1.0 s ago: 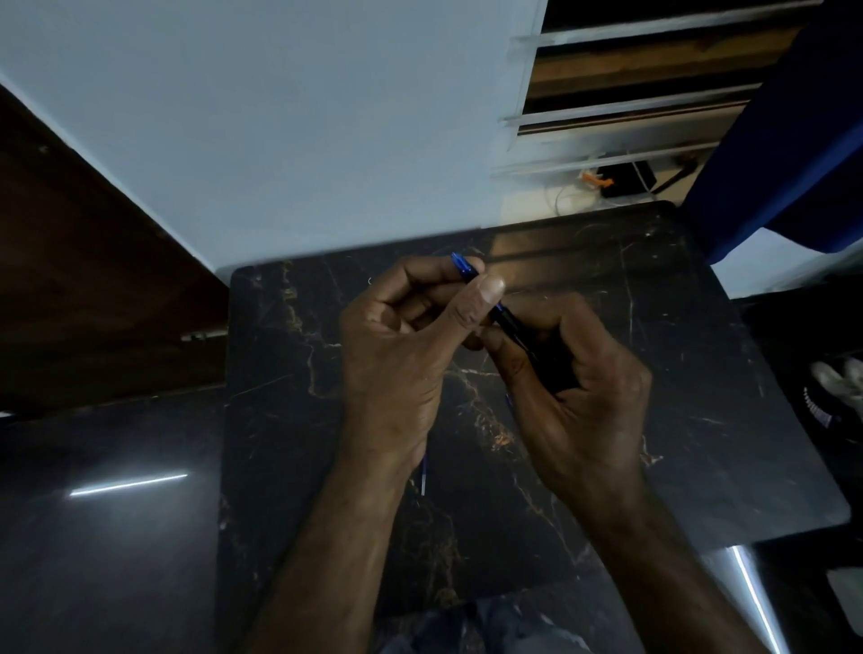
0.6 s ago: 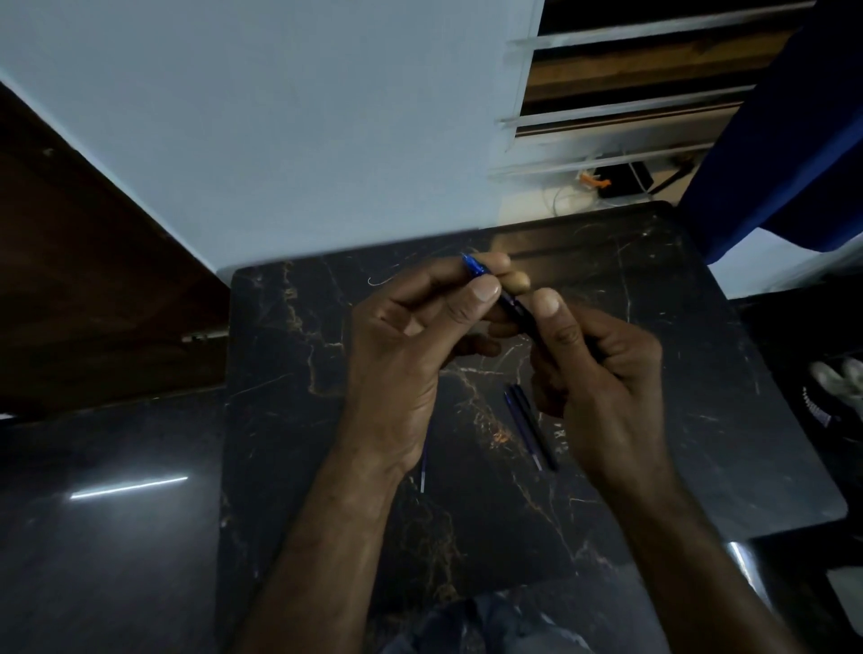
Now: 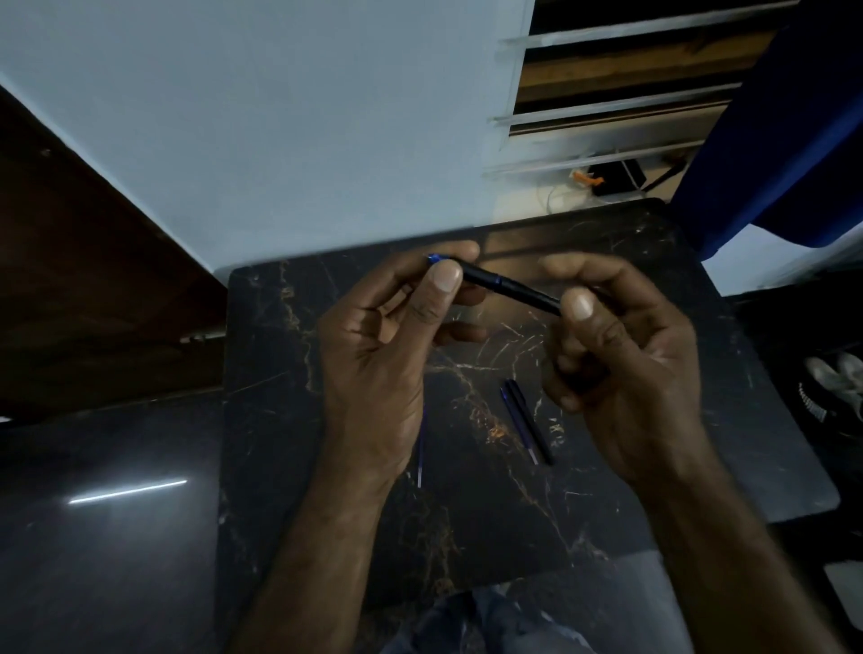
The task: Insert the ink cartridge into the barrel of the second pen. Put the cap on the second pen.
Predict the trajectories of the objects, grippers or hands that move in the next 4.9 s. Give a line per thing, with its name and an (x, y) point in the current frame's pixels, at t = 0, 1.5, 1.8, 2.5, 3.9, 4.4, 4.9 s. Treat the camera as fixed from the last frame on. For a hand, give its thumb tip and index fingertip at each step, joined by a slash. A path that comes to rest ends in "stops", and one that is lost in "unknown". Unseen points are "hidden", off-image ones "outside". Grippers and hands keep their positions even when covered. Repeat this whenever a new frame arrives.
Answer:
black pen with blue tip: (523, 294) (469, 290) (470, 305) (473, 336) (489, 319) (437, 342) (392, 361)
black pen cap with blue clip: hidden (388, 403) (388, 403) (388, 403) (408, 188) (370, 240) (341, 278)
left hand: (438, 281)/(463, 254) (381, 277)/(394, 271) unknown
right hand: (552, 297)/(547, 284) (505, 296)/(501, 294) unknown

